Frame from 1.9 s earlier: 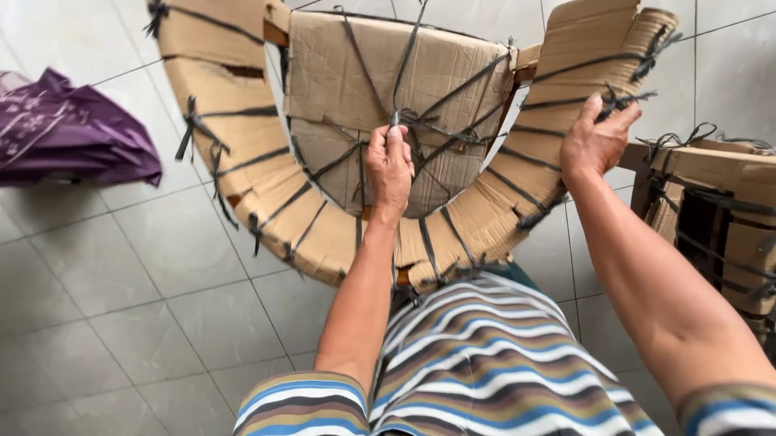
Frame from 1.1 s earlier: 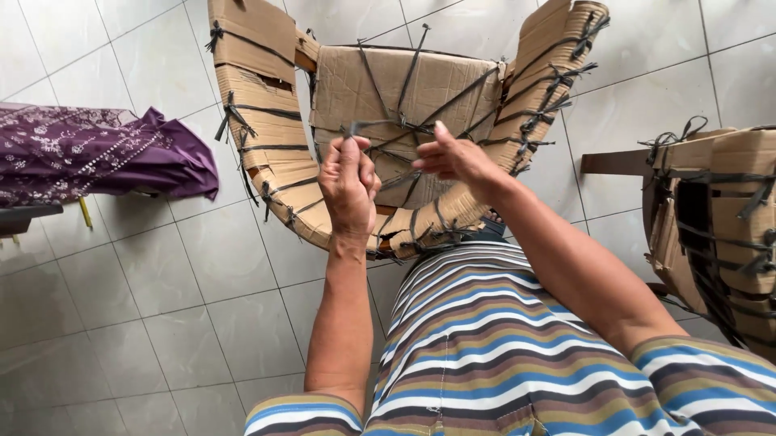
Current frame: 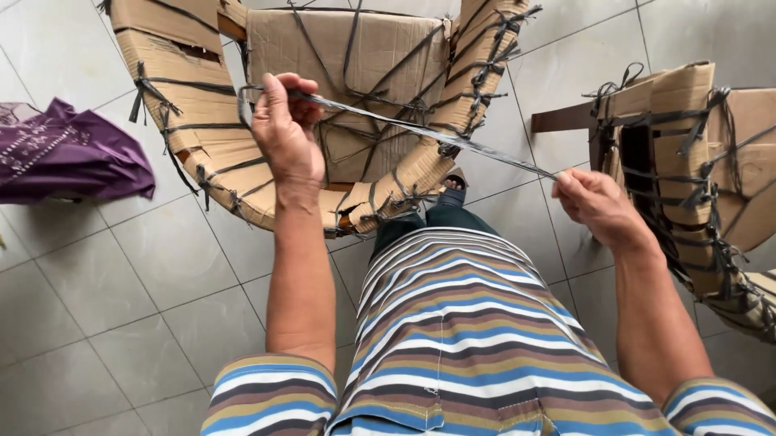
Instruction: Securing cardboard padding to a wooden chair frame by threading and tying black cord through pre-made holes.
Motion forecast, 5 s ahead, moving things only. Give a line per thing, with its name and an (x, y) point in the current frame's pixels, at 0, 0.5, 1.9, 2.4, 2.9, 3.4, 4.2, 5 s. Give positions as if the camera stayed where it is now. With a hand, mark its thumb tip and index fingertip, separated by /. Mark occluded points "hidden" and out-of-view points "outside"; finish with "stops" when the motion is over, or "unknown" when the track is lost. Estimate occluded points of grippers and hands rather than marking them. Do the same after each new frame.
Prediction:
black plastic cord: (424, 132) (423, 137) (408, 145) (456, 170) (441, 170) (438, 172) (434, 153) (434, 156)
left hand: (270, 81)/(297, 81) (422, 135)/(435, 124) (407, 132)/(411, 142) (399, 124)/(404, 138) (440, 152)/(450, 150) (438, 184)/(443, 189) (431, 141)/(429, 159) (431, 143)/(429, 146)
right hand: (557, 175)/(560, 200) (427, 156)/(424, 158) (449, 195)/(449, 203) (475, 188)/(472, 196) (437, 182)/(445, 186) (439, 171)/(440, 174) (427, 168)/(426, 165) (441, 162)/(436, 163)

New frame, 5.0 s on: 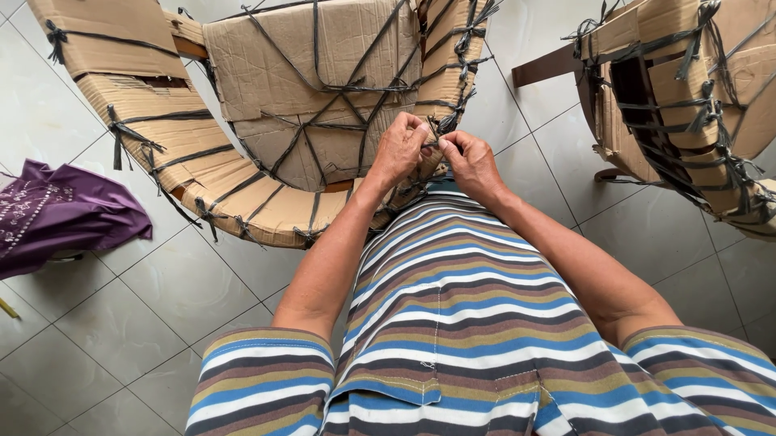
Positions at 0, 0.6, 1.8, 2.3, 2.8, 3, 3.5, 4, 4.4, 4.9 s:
black plastic cord: (434, 138) (434, 141) (441, 150) (454, 151) (446, 151) (446, 152) (455, 153) (448, 143) (443, 136) (440, 137)
left hand: (429, 126)/(428, 129) (431, 147)/(428, 127) (416, 151)/(408, 159) (438, 134)/(443, 144) (423, 152)/(416, 154) (424, 153)/(412, 157) (450, 154)/(454, 144) (448, 153)/(451, 148) (445, 138)/(444, 136) (441, 150)/(432, 123)
right hand: (442, 142)/(437, 145) (441, 148)/(438, 144) (474, 153)/(475, 158) (486, 155)/(486, 164) (489, 150)/(489, 159) (486, 157)/(486, 167) (474, 151)/(474, 156) (452, 141)/(443, 134) (450, 142)/(446, 142) (447, 139)/(448, 138)

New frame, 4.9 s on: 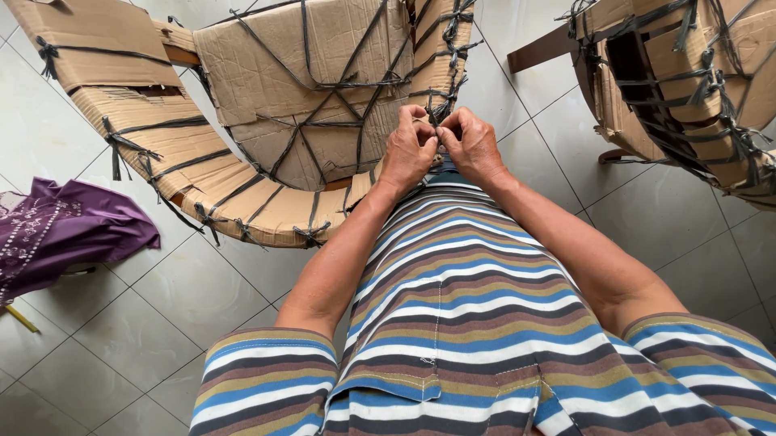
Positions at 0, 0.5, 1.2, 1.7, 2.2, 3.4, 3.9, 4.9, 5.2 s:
black plastic cord: (435, 127) (433, 124) (434, 135) (437, 136) (410, 151) stops
black plastic cord: (319, 85) (319, 85) (319, 85) (319, 85) (319, 85) (346, 78) (318, 112) (456, 185) (512, 207)
left hand: (436, 140)/(424, 113) (429, 141)/(426, 116) (434, 140)/(430, 135) (417, 145)/(417, 143) (335, 169)/(338, 183) (357, 107)/(357, 98) (344, 124)/(339, 119) (449, 199)/(449, 185) (437, 172)/(446, 173)
right hand: (441, 128)/(441, 127) (437, 136)/(433, 129) (437, 132)/(436, 134) (452, 127)/(453, 132) (457, 52)/(482, 40) (458, 37)/(477, 34) (456, 43)/(476, 42) (466, 176)/(455, 185) (514, 213)/(512, 226)

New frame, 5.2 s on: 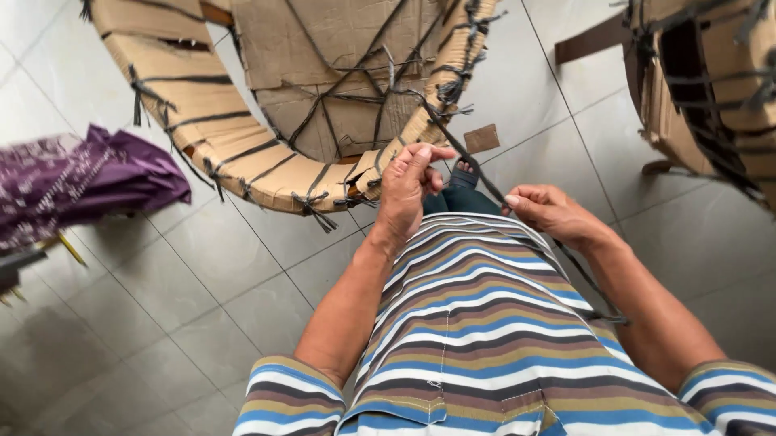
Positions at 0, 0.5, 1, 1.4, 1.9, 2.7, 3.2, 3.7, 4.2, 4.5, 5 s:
black plastic cord: (495, 191) (527, 213) (532, 199) (498, 166) (395, 108) (448, 133) (418, 135) (417, 129) (423, 123) (422, 121) (413, 107)
left hand: (426, 148)/(436, 149) (481, 171)/(498, 193) (483, 163)/(491, 184) (370, 104)/(384, 117) (399, 118)/(401, 132) (389, 109)/(390, 120) (417, 122)/(422, 123) (430, 141)/(437, 141) (431, 124)/(429, 129) (429, 118)/(428, 127) (431, 110)/(428, 126)
right hand: (503, 201)/(500, 215) (535, 231)/(529, 242) (527, 202)/(509, 206) (513, 190)/(506, 191) (449, 163)/(448, 167) (477, 156)/(471, 167) (435, 148)/(437, 153) (423, 128)/(430, 134) (442, 128)/(437, 119) (441, 132)/(437, 118) (430, 124)/(425, 116)

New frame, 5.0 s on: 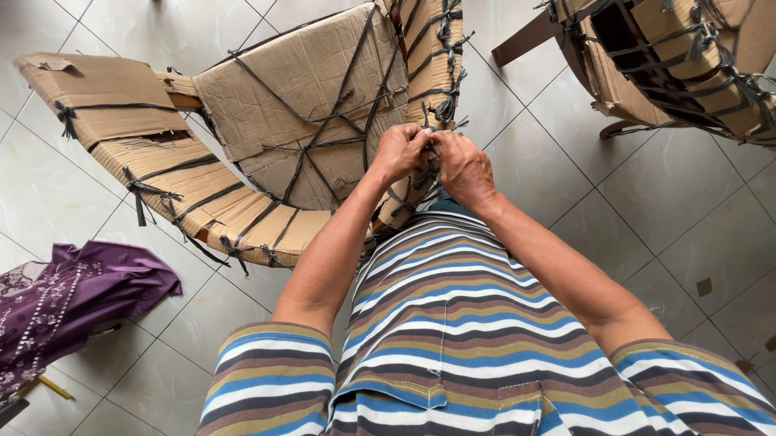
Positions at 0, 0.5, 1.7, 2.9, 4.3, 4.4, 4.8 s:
black plastic cord: (429, 133) (428, 136) (428, 150) (435, 152) (423, 131) stops
left hand: (436, 133)/(435, 148) (425, 124)/(426, 120) (416, 151)/(417, 154) (407, 132)/(405, 142) (428, 134)/(426, 136) (425, 134)/(423, 134) (419, 131)/(420, 127)
right hand: (439, 145)/(433, 140) (430, 150)/(433, 149) (450, 149)/(452, 154) (467, 155)/(467, 164) (433, 136)/(433, 137) (437, 134)/(435, 133) (425, 139)/(424, 136)

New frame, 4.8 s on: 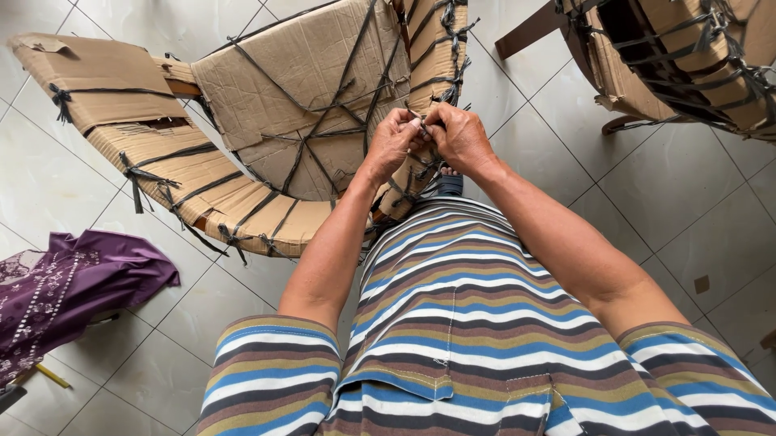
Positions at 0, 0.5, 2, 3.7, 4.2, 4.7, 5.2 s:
black plastic cord: (422, 122) (421, 124) (427, 133) (417, 145) stops
left hand: (421, 120)/(422, 116) (427, 135)/(417, 109) (426, 141)/(422, 134) unknown
right hand: (427, 128)/(425, 125) (426, 131)/(423, 126) (431, 132)/(428, 133) (509, 202)/(512, 199) (501, 198)/(503, 193) (499, 197)/(500, 194) (500, 147)/(499, 142)

